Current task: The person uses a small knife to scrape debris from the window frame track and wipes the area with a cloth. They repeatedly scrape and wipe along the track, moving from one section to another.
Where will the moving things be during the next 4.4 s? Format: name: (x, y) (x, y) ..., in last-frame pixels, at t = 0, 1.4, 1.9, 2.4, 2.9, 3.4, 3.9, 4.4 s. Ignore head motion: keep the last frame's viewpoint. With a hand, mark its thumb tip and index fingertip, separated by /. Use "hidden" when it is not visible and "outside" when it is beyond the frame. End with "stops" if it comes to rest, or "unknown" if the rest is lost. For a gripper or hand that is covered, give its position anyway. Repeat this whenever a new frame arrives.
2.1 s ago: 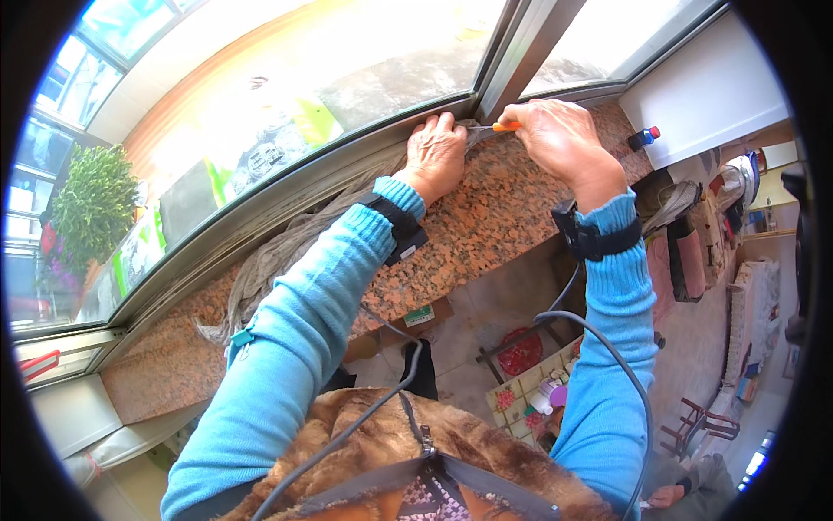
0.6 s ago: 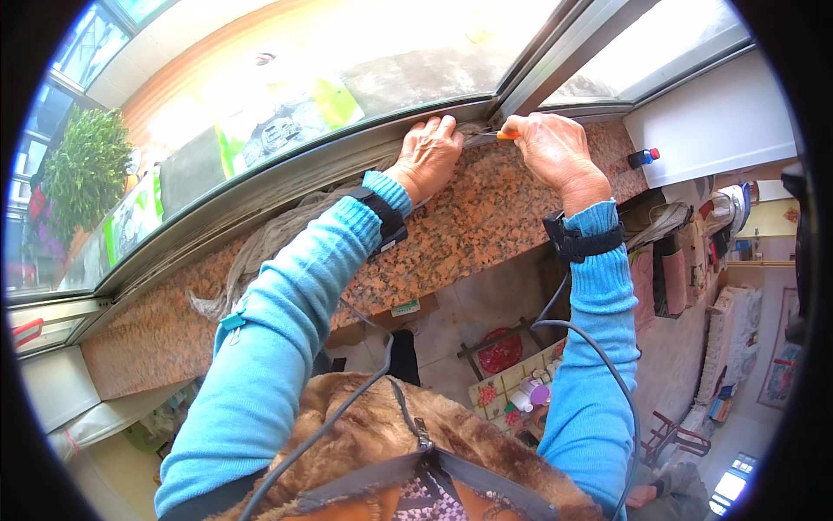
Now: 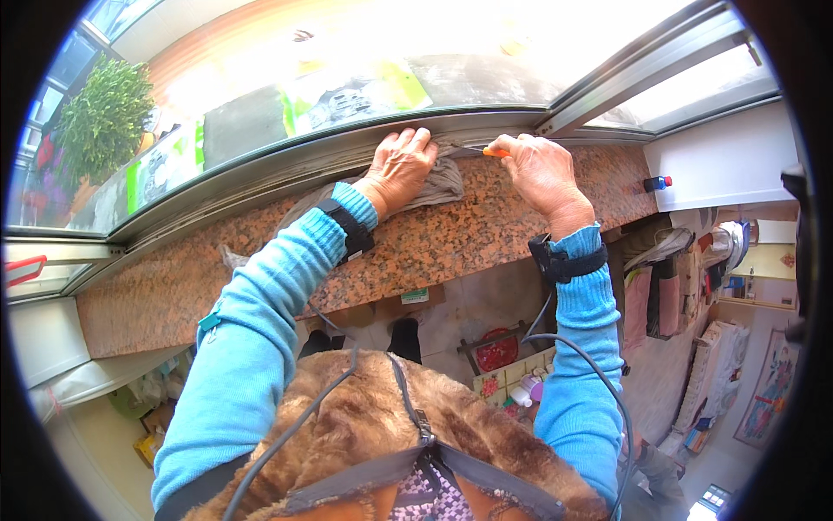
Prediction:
curved knife with orange handle: (485, 151) (511, 201) (529, 213) (524, 210) (528, 185) (522, 162) (507, 157) (518, 155)
gray cleaning cloth: (345, 198) (333, 198) (345, 192) (344, 191) (319, 200) stops
left hand: (416, 163)/(427, 152) (333, 182)/(339, 168) (333, 183)/(342, 169) (335, 183)/(344, 170) (278, 271)/(290, 241) (270, 266)/(285, 240) stops
right hand: (502, 153)/(496, 151) (510, 224)/(514, 202) (516, 229)/(523, 222) (514, 230)/(529, 214) (514, 201)/(529, 179) (495, 170)/(526, 156) (484, 151)/(520, 147) (501, 156)/(527, 146)

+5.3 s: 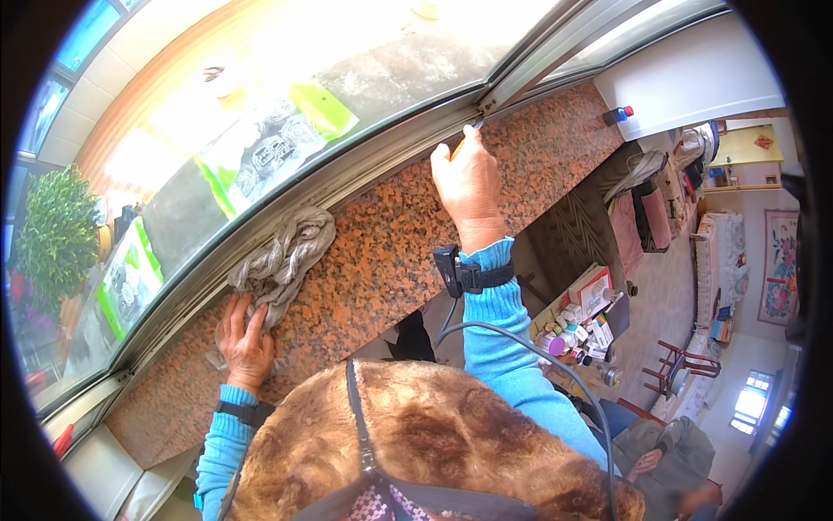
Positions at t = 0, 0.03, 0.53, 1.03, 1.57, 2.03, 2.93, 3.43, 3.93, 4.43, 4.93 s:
curved knife with orange handle: (469, 134) (465, 137) (454, 140) (459, 136) (414, 234) (387, 271) (399, 297) (505, 223) (522, 173) (513, 175) (509, 173)
gray cleaning cloth: (282, 260) (282, 260) (282, 260) (282, 260) (282, 260) (257, 310) (274, 311) (320, 272) (290, 252) (286, 243) (285, 244)
left hand: (258, 336)/(262, 308) (258, 336)/(262, 308) (256, 334)/(261, 306) (256, 332)/(261, 304) (267, 320)/(266, 295) (216, 303)/(224, 300) (200, 280)/(214, 266) (298, 208)/(316, 214) (460, 124)/(468, 103) (460, 128)/(463, 118) (461, 126)/(465, 115)
right hand: (434, 150)/(465, 130) (432, 153)/(461, 132) (424, 159)/(449, 138) (428, 158)/(447, 135) (432, 270)/(423, 234) (419, 309)/(401, 269) (432, 329)/(410, 300) (499, 257)/(501, 234) (508, 201)/(521, 183) (499, 204)/(517, 185) (496, 204)/(514, 185)

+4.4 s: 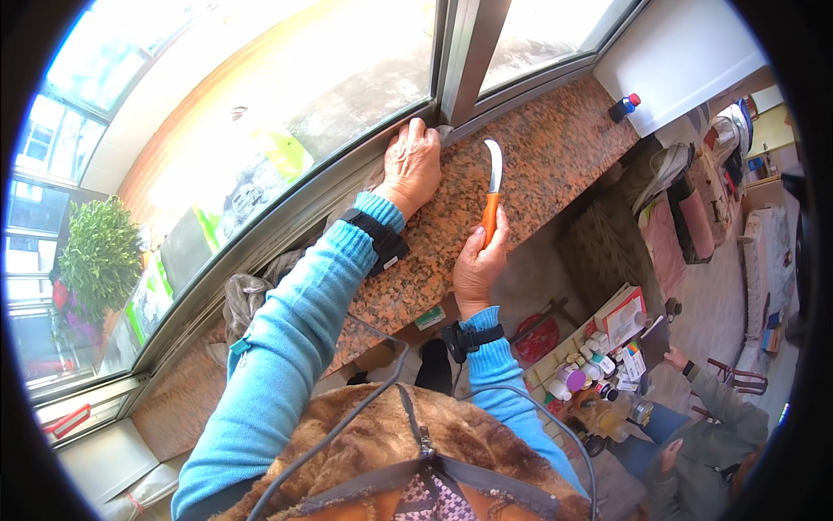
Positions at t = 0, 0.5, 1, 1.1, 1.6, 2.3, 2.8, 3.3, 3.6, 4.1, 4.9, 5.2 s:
curved knife with orange handle: (493, 195) (488, 194) (486, 193) (485, 194) (484, 192) (487, 188) (461, 156) (458, 144) (456, 136) (458, 138) (397, 180) (331, 225)
gray cleaning cloth: (271, 276) (270, 277) (271, 276) (271, 275) (272, 276) (270, 277) (271, 283) (271, 286) (272, 287) (273, 286) (271, 285) (303, 284)
left hand: (428, 152)/(431, 140) (429, 149)/(434, 137) (428, 151)/(434, 137) (430, 151)/(434, 139) (430, 145)/(435, 134) (428, 157)/(431, 134) (409, 171)/(422, 149) (410, 171)/(423, 147) (409, 172)/(423, 149) (403, 174)/(416, 152) (334, 223)/(343, 201) (276, 267)/(280, 250)
right hand: (479, 229)/(499, 206) (476, 230)/(496, 206) (475, 230)/(493, 207) (474, 229)/(493, 206) (474, 229)/(491, 206) (483, 221)/(496, 193) (471, 191)/(468, 155) (482, 154)/(470, 142) (471, 131)/(469, 131) (476, 135)/(479, 134) (410, 184)/(417, 176) (350, 229)/(351, 219)

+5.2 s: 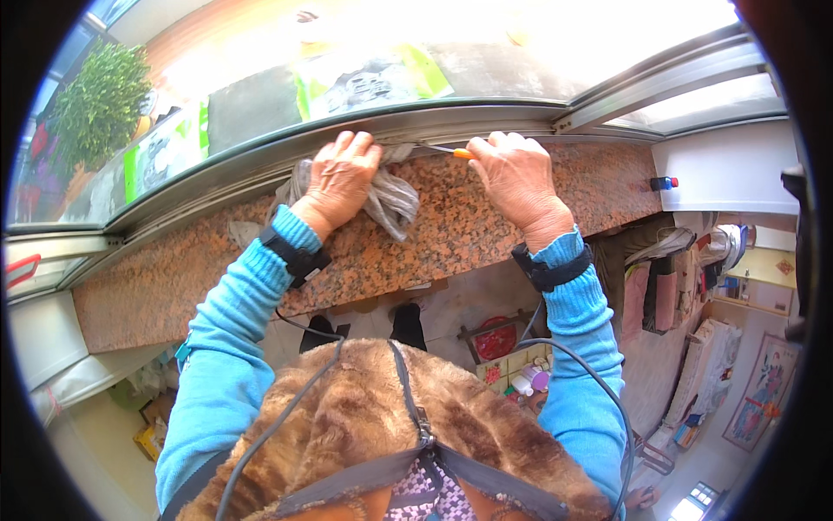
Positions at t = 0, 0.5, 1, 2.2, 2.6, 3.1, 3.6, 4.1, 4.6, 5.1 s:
curved knife with orange handle: (457, 152) (360, 167) (525, 149) (293, 175) (446, 139) (569, 137) (524, 138) (557, 217) (563, 216) (571, 216)
gray cleaning cloth: (371, 195) (309, 217) (323, 195) (274, 228) (279, 211) (352, 186) (329, 190) (285, 235) stops
left hand: (362, 165)/(375, 151) (288, 184)/(292, 171) (467, 157)/(470, 144) (240, 205)/(245, 183) (378, 170)/(391, 147) (519, 157)/(527, 139) (447, 154)/(456, 142) (229, 272)/(240, 244) (237, 286)/(237, 267) (248, 282)/(252, 267)
right hand: (474, 164)/(480, 157) (392, 173)/(386, 161) (544, 159)/(540, 149) (323, 175)/(325, 171) (473, 144)/(474, 140) (584, 142)/(584, 139) (538, 144)/(541, 141) (552, 224)/(551, 218) (556, 225)/(557, 222) (563, 226)/(562, 224)

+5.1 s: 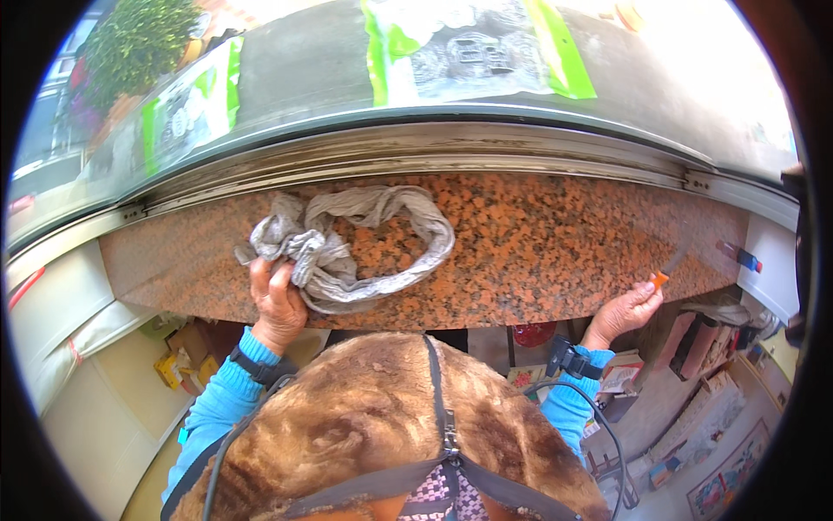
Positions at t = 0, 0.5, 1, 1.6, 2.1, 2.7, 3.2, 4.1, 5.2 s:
curved knife with orange handle: (662, 275) (665, 275) (660, 270) (661, 254) (654, 253) (638, 248) (634, 250) (628, 258) (680, 215)
gray cleaning cloth: (336, 250) (336, 250) (336, 250) (332, 250) (220, 336) (281, 253) (369, 315) (392, 196) (393, 197)
left hand: (285, 274)/(291, 262) (294, 275)/(299, 261) (292, 276)/(296, 260) (289, 267)/(298, 246) (171, 293)/(150, 278) (301, 254)/(302, 241) (396, 222)/(397, 203) (642, 157)/(651, 153) (631, 163)/(637, 153)
right hand: (651, 284)/(649, 277) (655, 283)/(656, 278) (650, 279)/(650, 276) (650, 262)/(651, 261) (643, 261)/(644, 256) (629, 256)/(629, 254) (622, 259)/(626, 258) (619, 270)/(624, 262) (679, 234)/(684, 224)

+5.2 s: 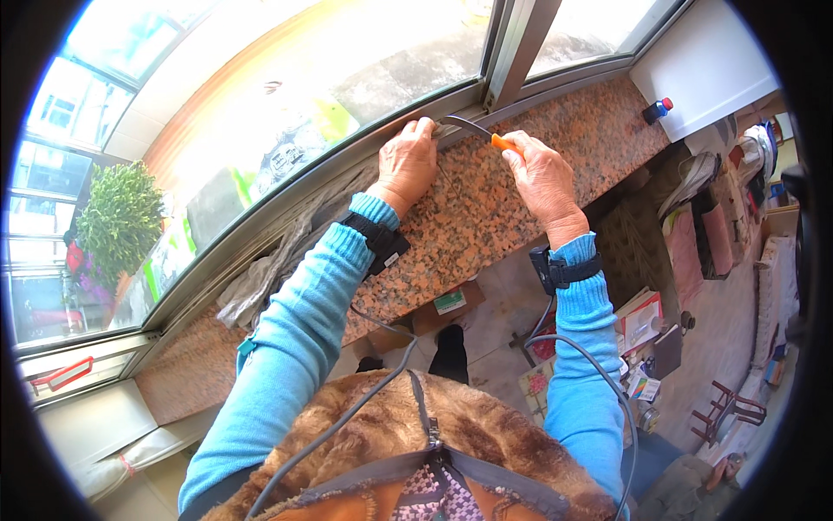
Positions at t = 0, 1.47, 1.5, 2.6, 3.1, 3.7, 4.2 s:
curved knife with orange handle: (495, 138) (457, 104) (456, 104) (267, 225) (395, 149) (350, 174) (209, 292)
gray cleaning cloth: (280, 263) (284, 264) (284, 266) (255, 297) (263, 289) (262, 290) (219, 328)
left hand: (433, 141)/(431, 131) (406, 166)/(418, 143) (403, 167)/(415, 145) (235, 284)/(236, 265) (353, 209)/(355, 197) (305, 238)/(305, 228) (191, 323)/(190, 310)
right hand: (506, 151)/(507, 141) (469, 98)/(472, 96) (466, 98)/(470, 96) (275, 220)/(280, 214) (407, 140)/(411, 139) (359, 167)/(363, 163) (216, 285)/(218, 281)

